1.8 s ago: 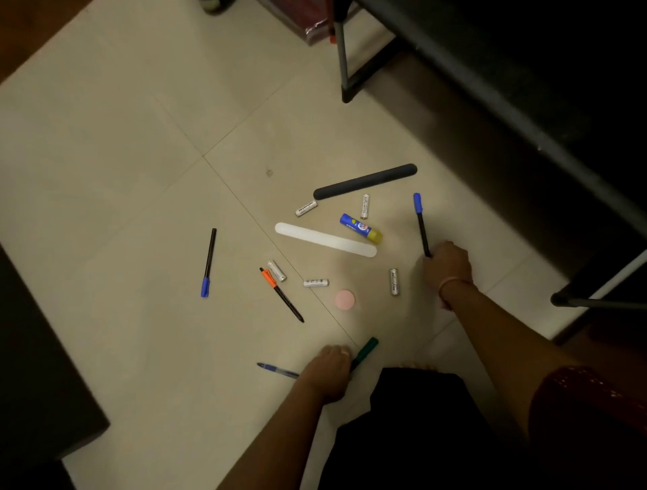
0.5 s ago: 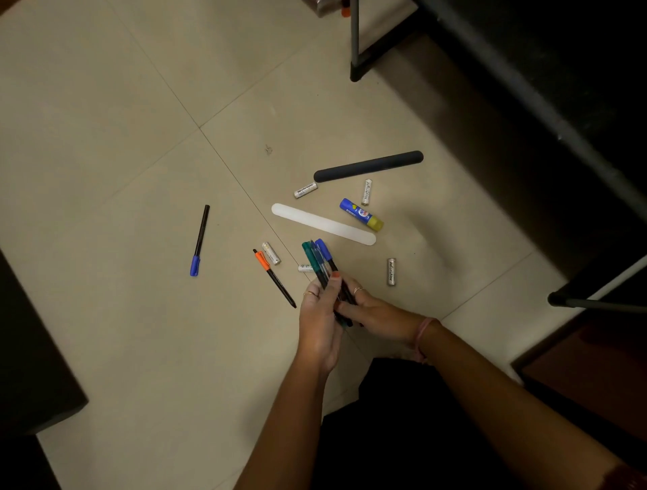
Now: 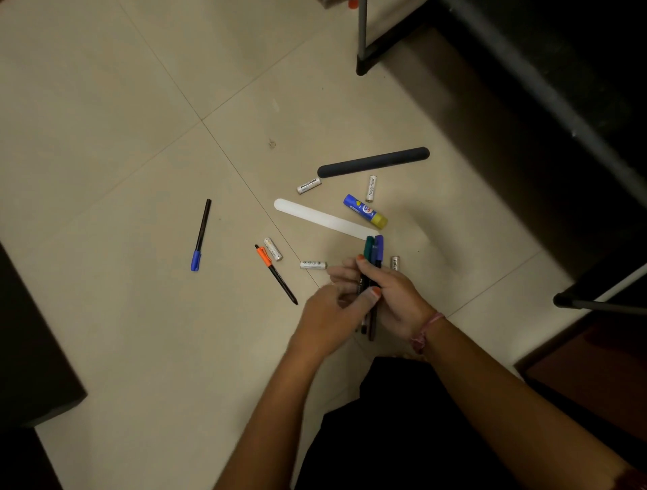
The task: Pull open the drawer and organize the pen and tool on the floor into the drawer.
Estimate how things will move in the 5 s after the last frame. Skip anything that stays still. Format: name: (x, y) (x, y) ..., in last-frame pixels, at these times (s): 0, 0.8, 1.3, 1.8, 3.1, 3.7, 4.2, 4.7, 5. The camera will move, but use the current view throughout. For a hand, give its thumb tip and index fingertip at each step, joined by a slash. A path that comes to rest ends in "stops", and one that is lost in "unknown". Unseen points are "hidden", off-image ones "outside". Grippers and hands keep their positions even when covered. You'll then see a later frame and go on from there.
black pen with blue cap: (375, 286) (383, 291) (383, 295) (453, 295) hidden hidden outside outside hidden
slim translucent blue pen: (369, 286) (382, 289) (381, 293) (438, 290) hidden hidden hidden hidden hidden
pen with green cap: (365, 281) (379, 289) (377, 291) (426, 281) hidden hidden hidden hidden hidden
orange and black pen: (276, 274) (182, 243) (202, 245) (227, 232) hidden hidden hidden hidden hidden
black pen with blue cap: (202, 234) (198, 232) (209, 234) (238, 238) hidden hidden hidden hidden hidden
left hand: (366, 286)/(364, 290) (190, 257)/(184, 264) (215, 256)/(203, 264) (253, 265)/(260, 260) unknown
right hand: (356, 259)/(340, 264) (369, 270)/(359, 271) (370, 273)/(359, 270) (425, 265)/(402, 245) unknown

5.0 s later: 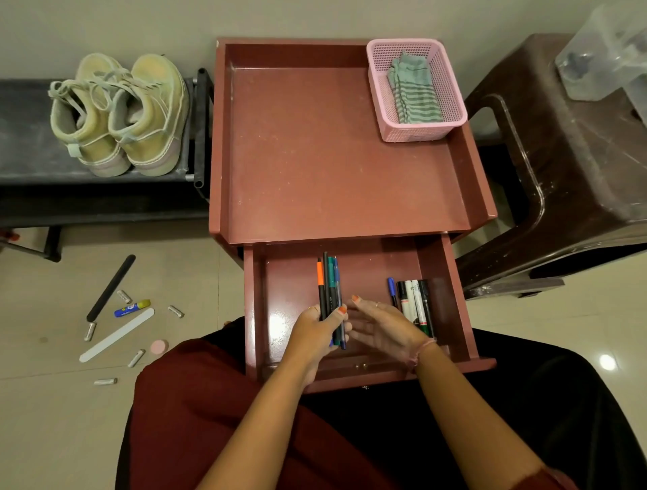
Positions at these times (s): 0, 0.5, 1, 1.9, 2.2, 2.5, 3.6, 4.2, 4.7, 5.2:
slim translucent blue pen: (340, 302) (348, 296) (391, 304) (386, 290) (386, 290) (386, 290) hidden hidden hidden hidden
pen with green cap: (334, 299) (327, 302) (328, 299) (362, 288) (381, 310) (390, 306) (385, 292) stops
orange and black pen: (322, 294) (316, 300) (317, 297) (313, 296) (308, 291) (311, 292) (301, 287) (331, 294) (369, 314) (380, 313)
black pen with blue cap: (328, 296) (321, 303) (322, 300) (319, 298) (313, 294) (317, 295) (382, 315) (380, 292) stops
left hand: (343, 306)/(346, 309) (329, 311)/(333, 313) (331, 307)/(333, 310) (326, 307)/(331, 310) (321, 303)/(329, 305) (326, 306)/(333, 307) (301, 300)/(315, 290) (330, 309)/(333, 307) (320, 302)/(318, 295) (316, 298)/(314, 290)
right hand: (350, 302)/(341, 310) (345, 292)/(343, 292) (393, 316)/(405, 311) (358, 298)/(358, 297) (379, 318)/(391, 312) (381, 317)/(390, 319) (385, 316)/(390, 310) (327, 297)/(322, 301) (370, 314)/(378, 310) (380, 315)/(387, 311)

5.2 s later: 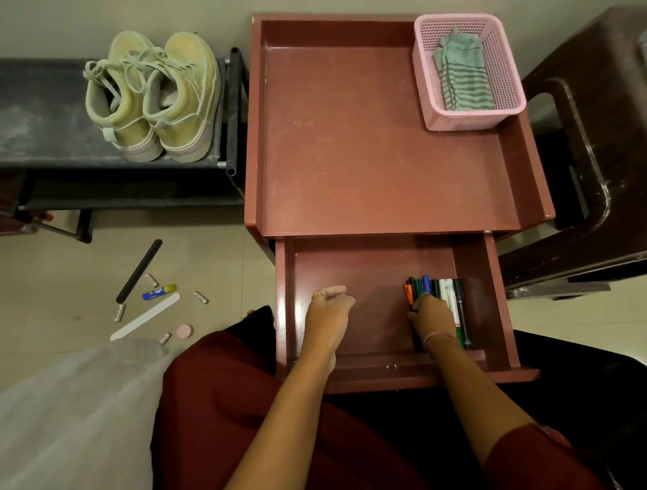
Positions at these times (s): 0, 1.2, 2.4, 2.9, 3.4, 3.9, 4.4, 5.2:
orange and black pen: (412, 313) (408, 284) stops
white battery: (201, 297) (201, 297) (203, 297) (200, 293) (180, 295) (187, 291) (210, 294) (212, 299)
white battery: (165, 338) (165, 338) (156, 337) (164, 318) (173, 297) (183, 294) (205, 296) (207, 301)
white battery: (134, 361) (134, 361) (134, 361) (132, 359) (163, 308) (183, 300) (205, 300) (208, 305)
left hand: (351, 297)/(347, 287) (108, 288)/(105, 281) (158, 339)/(156, 336) (134, 355)/(145, 365) (169, 301)/(173, 301) (152, 294)/(150, 291) (161, 282)/(159, 279) (120, 309)/(109, 309)
right hand: (410, 314)/(418, 310) (184, 289)/(196, 288) (204, 298)/(197, 297) (199, 295)/(190, 289) (167, 279)/(163, 295) (173, 282)/(173, 289) (192, 287)/(194, 292) (193, 295)/(194, 301)

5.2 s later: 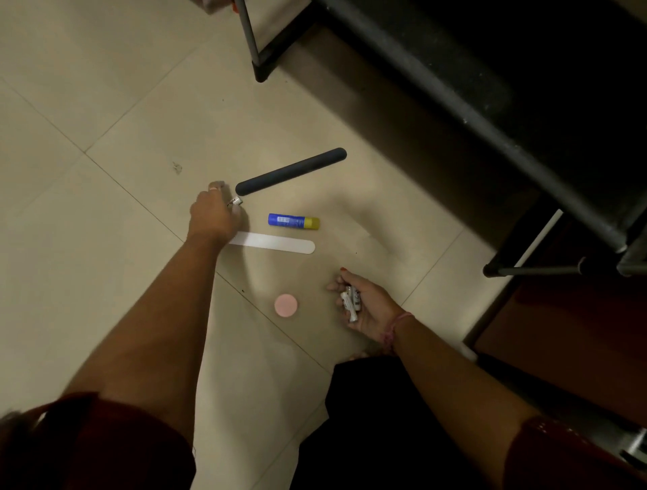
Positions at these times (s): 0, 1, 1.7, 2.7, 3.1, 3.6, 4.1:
white battery: (356, 299) (353, 299) (500, 360) hidden hidden hidden hidden
white battery: (350, 297) (348, 296) (464, 347) hidden hidden hidden hidden
white battery: (349, 307) (346, 305) (463, 363) hidden hidden hidden hidden
white battery: (231, 203) (235, 212) (314, 268) hidden hidden hidden hidden
left hand: (233, 203)/(220, 190) (217, 220)/(216, 214) (328, 287)/(346, 252) unknown
right hand: (338, 272)/(334, 282) (337, 273)/(333, 280) (481, 291)/(450, 301) unknown

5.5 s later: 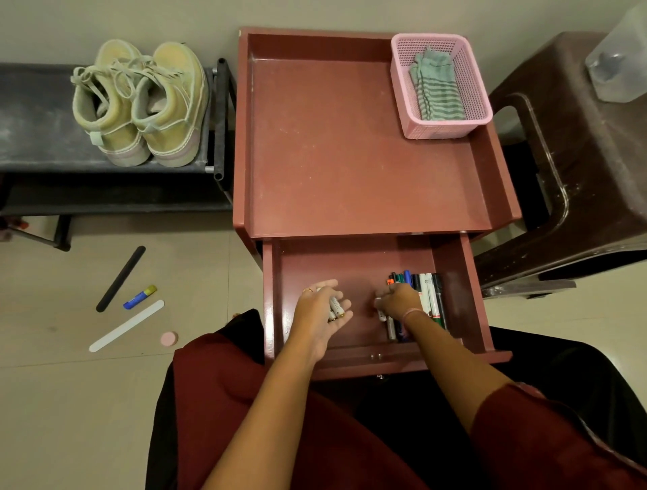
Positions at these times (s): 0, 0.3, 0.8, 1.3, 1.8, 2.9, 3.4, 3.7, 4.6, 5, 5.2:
left hand: (337, 297)/(339, 286) (335, 297)/(338, 285) (356, 312)/(362, 294) (343, 315)/(347, 288) (349, 313)/(351, 291) (336, 295)/(333, 287) (328, 290)/(333, 282) (327, 287)/(332, 277) (314, 280)/(316, 269) (177, 280)/(185, 272) (76, 293)/(88, 290)
right hand: (376, 304)/(375, 301) (387, 315)/(387, 316) (364, 283)/(343, 290) (376, 306)/(373, 306) (369, 297)/(366, 307) (366, 311)/(373, 314) (362, 295)/(349, 294) (347, 316)/(352, 311) (364, 302)/(374, 312) (267, 297)/(271, 304) (197, 295)/(206, 305)

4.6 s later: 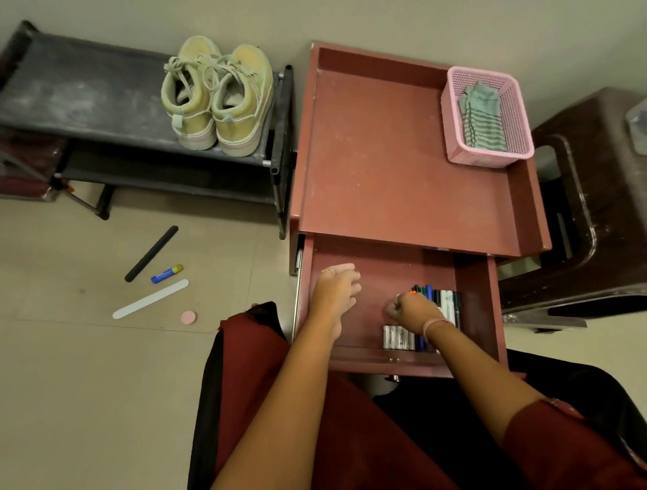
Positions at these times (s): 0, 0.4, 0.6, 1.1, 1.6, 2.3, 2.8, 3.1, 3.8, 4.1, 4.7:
blue and yellow glue stick: (167, 274) (167, 274) (167, 274) (167, 274) (166, 273) (186, 256) (247, 257) (344, 285) (395, 311) (392, 315) (395, 320)
small round pink container: (188, 317) (188, 317) (188, 317) (188, 317) (187, 318) (196, 303) (182, 267) (244, 258) (364, 330) (370, 338) (378, 338)
left hand: (356, 276)/(358, 267) (239, 256)/(249, 250) (142, 256)/(154, 254) (183, 315)/(175, 307) (193, 315)/(194, 307) (200, 303)/(193, 294) (199, 276)/(186, 260) (253, 269)/(244, 246) (360, 334)/(356, 321) (360, 338)/(361, 328) (360, 326)/(363, 316)
right hand: (390, 306)/(398, 318) (310, 286)/(311, 293) (245, 275)/(254, 284) (209, 265)/(199, 267) (174, 274)/(166, 262) (195, 267)/(190, 264) (263, 279)/(259, 264) (352, 314)/(348, 292) (411, 310)/(399, 309) (409, 309)/(397, 307) (421, 318)/(401, 312)

